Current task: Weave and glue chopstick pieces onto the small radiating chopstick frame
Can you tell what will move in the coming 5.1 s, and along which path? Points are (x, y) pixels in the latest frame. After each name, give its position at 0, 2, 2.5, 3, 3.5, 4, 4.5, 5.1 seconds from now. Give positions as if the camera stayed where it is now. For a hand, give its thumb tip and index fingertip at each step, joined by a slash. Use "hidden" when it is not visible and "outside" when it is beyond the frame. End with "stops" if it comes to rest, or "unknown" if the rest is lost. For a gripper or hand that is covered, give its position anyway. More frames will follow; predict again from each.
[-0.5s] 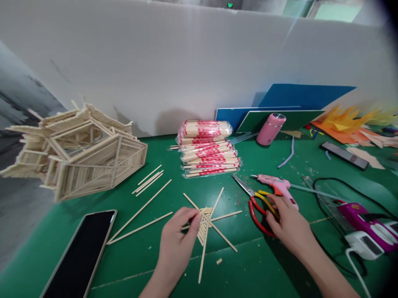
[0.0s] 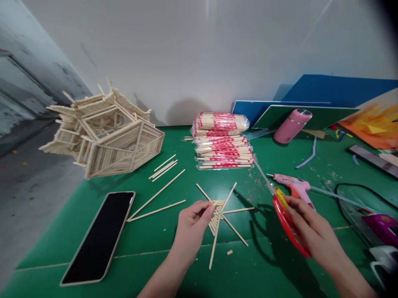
scissors with red and yellow handles: (278, 201) hidden hidden (247, 241) (249, 243) (246, 239) (249, 248) (252, 253)
short chopstick piece: hidden (218, 214) (220, 216) (222, 222) (225, 223) (223, 219) (225, 228) (229, 236)
left hand: (216, 209)/(219, 210) (216, 216)/(221, 220) (220, 219)/(223, 226) (221, 222)/(227, 234) (224, 226)/(230, 234) (222, 224)/(228, 233) (226, 236)/(227, 236) (233, 248)/(231, 256)

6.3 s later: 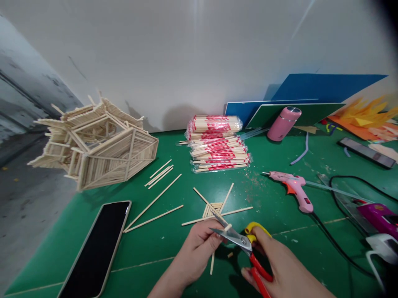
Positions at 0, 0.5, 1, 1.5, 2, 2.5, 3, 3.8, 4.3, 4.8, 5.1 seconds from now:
left hand: (226, 233)/(230, 245) (223, 228)/(231, 234) (227, 234)/(234, 246) (228, 237)/(233, 251) (228, 235)/(231, 245) (227, 234)/(228, 246) (227, 238)/(228, 247) (229, 239)/(218, 251) (223, 230)/(234, 234) (228, 232)/(230, 247) (225, 228)/(228, 240)
right hand: (246, 272)/(244, 240) (247, 266)/(241, 239) (248, 271)/(246, 243) (248, 273)/(247, 237) (250, 266)/(248, 250) (249, 270)/(250, 252) (246, 269)/(246, 237) (246, 272)/(245, 251) (243, 266)/(244, 238) (252, 265)/(248, 251) (247, 259)/(247, 238)

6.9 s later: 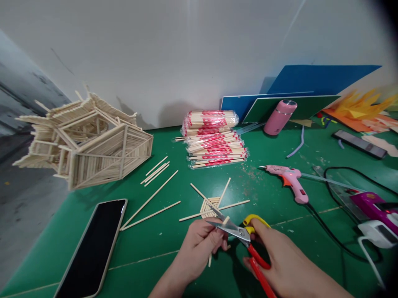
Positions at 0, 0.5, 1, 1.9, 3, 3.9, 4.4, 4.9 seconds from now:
scissors with red and yellow handles: (248, 238) (244, 232) (243, 236) (241, 230) (245, 236) (247, 234) (250, 236) (255, 245)
short chopstick piece: (225, 222) (222, 217) (221, 224) (220, 214) (223, 218) (224, 222) (228, 226) (232, 231)
left hand: (226, 228)/(230, 239) (221, 221)/(225, 230) (221, 228)/(219, 246) (216, 222)/(222, 229) (221, 222)/(224, 227) (226, 227)/(227, 231) (229, 232)/(229, 235) (233, 238)/(227, 247)
right hand: (250, 257)/(246, 243) (241, 254)/(245, 234) (243, 266)/(244, 239) (239, 255)/(244, 234) (250, 254)/(247, 243) (248, 260)/(248, 234) (250, 264)/(248, 231) (254, 268)/(253, 247)

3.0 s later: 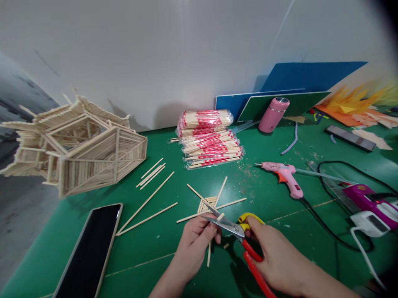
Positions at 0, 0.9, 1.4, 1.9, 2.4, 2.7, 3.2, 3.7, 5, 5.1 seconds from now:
scissors with red and yellow handles: (243, 234) (244, 232) (247, 234) (252, 241) (248, 222) (240, 216) (241, 215) (240, 216) (261, 191) (262, 190)
short chopstick piece: (220, 218) (221, 222) (225, 225) (228, 229) hidden hidden hidden hidden (202, 203) (201, 204)
left hand: (218, 222)/(221, 227) (222, 226)/(224, 230) (225, 232)/(225, 234) (230, 237)/(224, 246) (226, 219)/(227, 211) (228, 199)/(225, 208) (229, 198)/(227, 208) (228, 198)/(227, 208) (202, 211)/(205, 204) (202, 215)/(204, 207)
right hand: (248, 252)/(245, 241) (245, 258)/(245, 232) (248, 262)/(245, 229) (252, 266)/(250, 245) (248, 232)/(249, 222) (244, 225)/(248, 218) (242, 223)/(247, 209) (245, 226)/(247, 216) (265, 202)/(268, 189) (270, 203)/(273, 190)

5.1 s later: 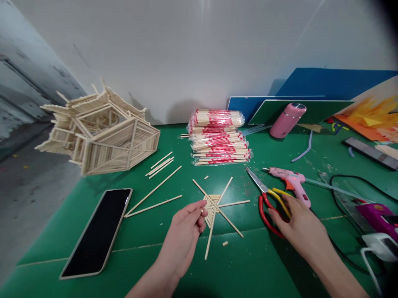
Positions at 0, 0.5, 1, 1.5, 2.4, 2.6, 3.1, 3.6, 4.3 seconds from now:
short chopstick piece: (205, 199) (193, 210) (182, 219) stops
tiny chopstick offcut: (206, 177) (206, 177) (208, 183) (215, 189) (221, 215) (219, 216) (218, 211) stops
left hand: (205, 208)/(208, 202) (191, 216)/(195, 216) (181, 221)/(184, 215) (212, 245)/(218, 227) (212, 220)/(219, 209) (213, 217)/(220, 210) (213, 221)/(220, 218) stops
right hand: (274, 208)/(279, 195) (217, 182)/(210, 175) (212, 179)/(210, 181) (219, 188)/(215, 186) (227, 218)/(225, 220) (224, 218)/(221, 220) (224, 214)/(223, 215) (224, 213)/(222, 214) (228, 214)/(224, 216)

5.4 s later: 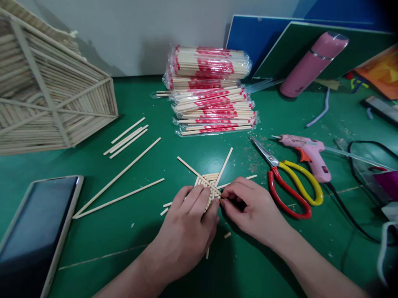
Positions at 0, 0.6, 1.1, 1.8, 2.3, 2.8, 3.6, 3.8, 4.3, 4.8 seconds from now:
pink hot glue gun: (310, 150) (310, 150) (310, 150) (292, 167) (281, 202) (279, 205) (276, 206) stops
tiny chopstick offcut: (219, 199) hidden hidden (219, 217) stops
left hand: (217, 214)/(220, 202) (218, 216)/(219, 209) (221, 208)/(220, 213) (214, 221)/(216, 224) (215, 221)/(215, 230) stops
right hand: (226, 200)/(223, 202) (240, 198)/(237, 198) (317, 166)/(325, 158) (302, 195)/(291, 191) (283, 234)/(270, 209) (280, 242)/(272, 228) (276, 240)/(263, 214) (277, 239)/(264, 215) (278, 238)/(264, 216) (278, 238)/(267, 218)

